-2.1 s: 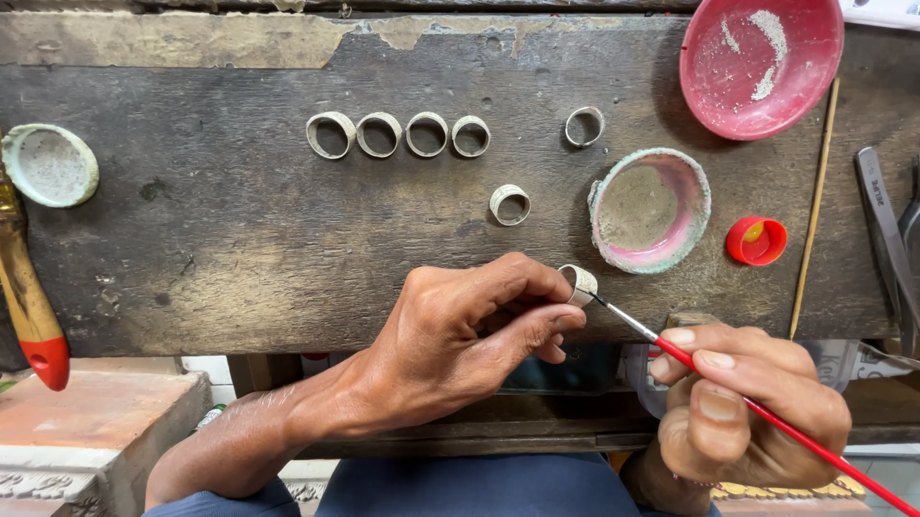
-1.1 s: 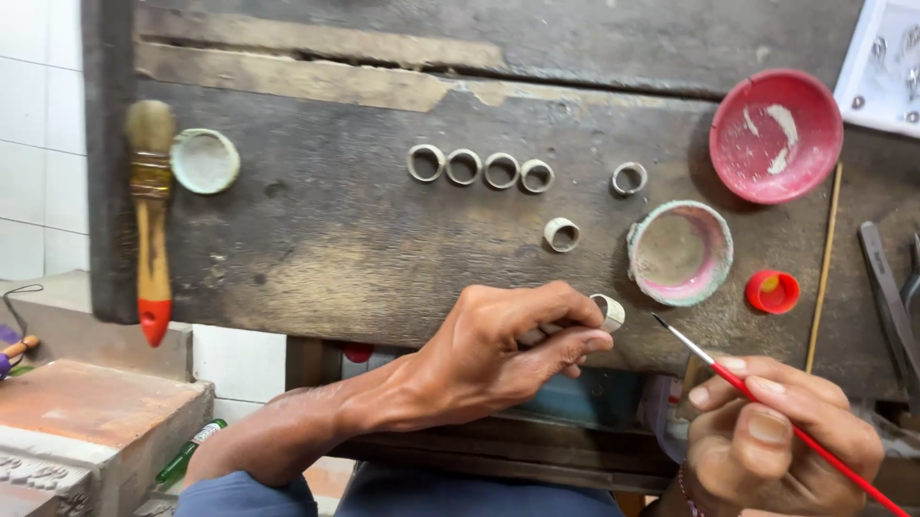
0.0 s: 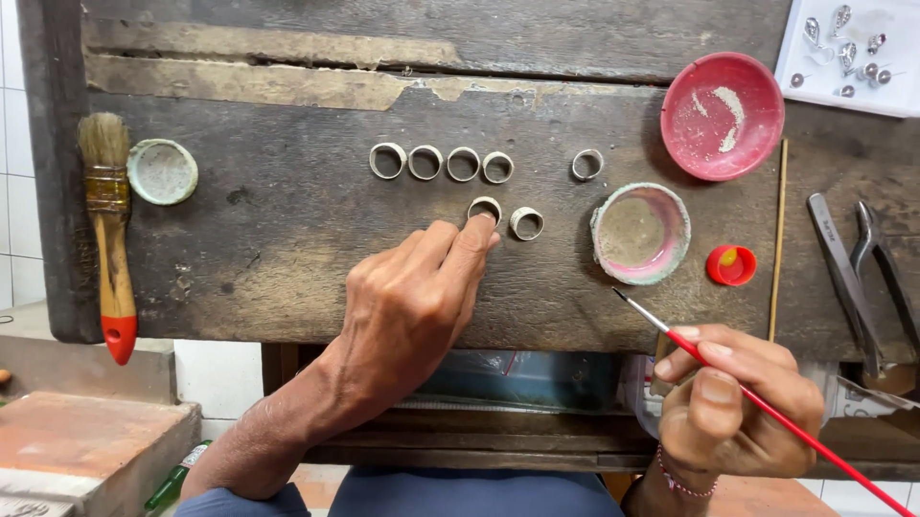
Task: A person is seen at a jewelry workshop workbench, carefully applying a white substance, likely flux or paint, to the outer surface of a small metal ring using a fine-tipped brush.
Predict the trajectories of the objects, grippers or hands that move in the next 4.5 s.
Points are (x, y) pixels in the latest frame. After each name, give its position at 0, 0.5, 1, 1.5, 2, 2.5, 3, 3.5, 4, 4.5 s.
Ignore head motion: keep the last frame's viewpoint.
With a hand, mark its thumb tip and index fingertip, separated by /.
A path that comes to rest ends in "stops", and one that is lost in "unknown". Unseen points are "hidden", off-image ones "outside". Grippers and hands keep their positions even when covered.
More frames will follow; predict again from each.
thin red-handled paintbrush: (762, 405) (770, 414) outside outside outside outside outside outside outside outside
left hand: (490, 239)/(489, 218) (491, 239)/(489, 230) (583, 379)/(594, 360) (706, 459)/(731, 441) (725, 444)/(737, 413) (703, 389)/(716, 360) (697, 383)/(704, 365) (696, 383)/(709, 370) (690, 393)/(695, 406) (696, 397)/(698, 401)
right hand: (714, 367)/(718, 361) (716, 364)/(717, 357) outside outside outside outside outside outside outside outside

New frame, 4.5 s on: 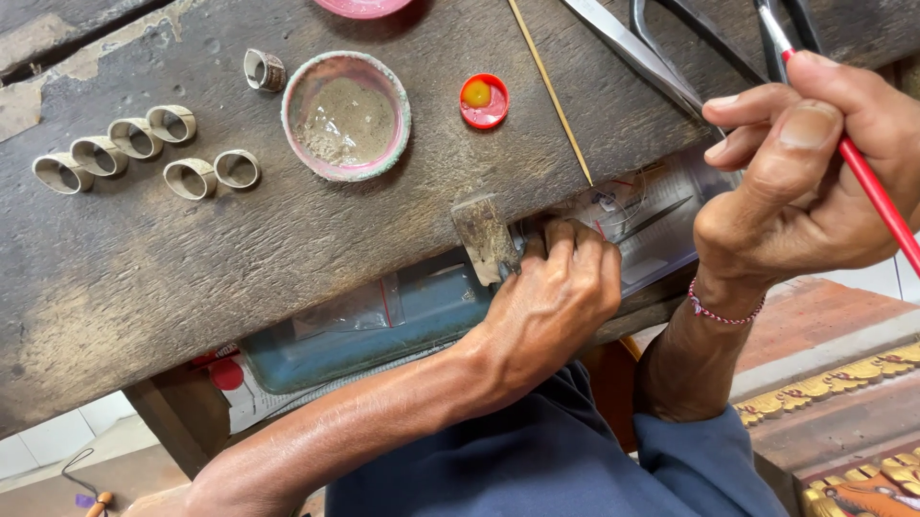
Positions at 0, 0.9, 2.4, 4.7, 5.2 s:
silver band ring: hidden hidden (289, 241) (259, 221) (259, 221)
left hand: (578, 261)/(585, 264) (608, 288)/(606, 297) (266, 289)/(273, 257) (199, 306)/(197, 267) (253, 319)/(231, 275)
right hand: (827, 107)/(804, 67) (812, 109)/(802, 62) (774, 153)/(715, 122) unknown

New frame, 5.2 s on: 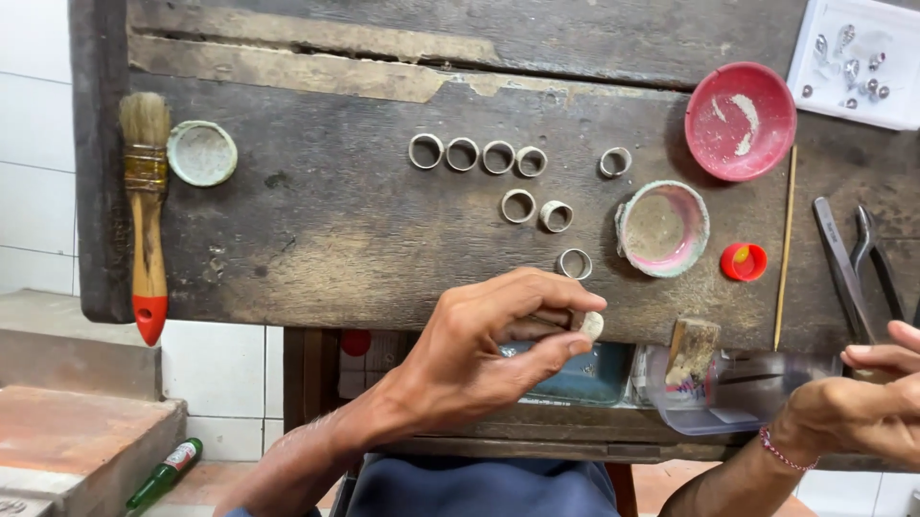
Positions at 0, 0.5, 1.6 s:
whitish patterned metal ring: (589, 326) (582, 312) (577, 282)
left hand: (581, 344)/(597, 307) (576, 338)/(587, 296) (576, 309)/(578, 262)

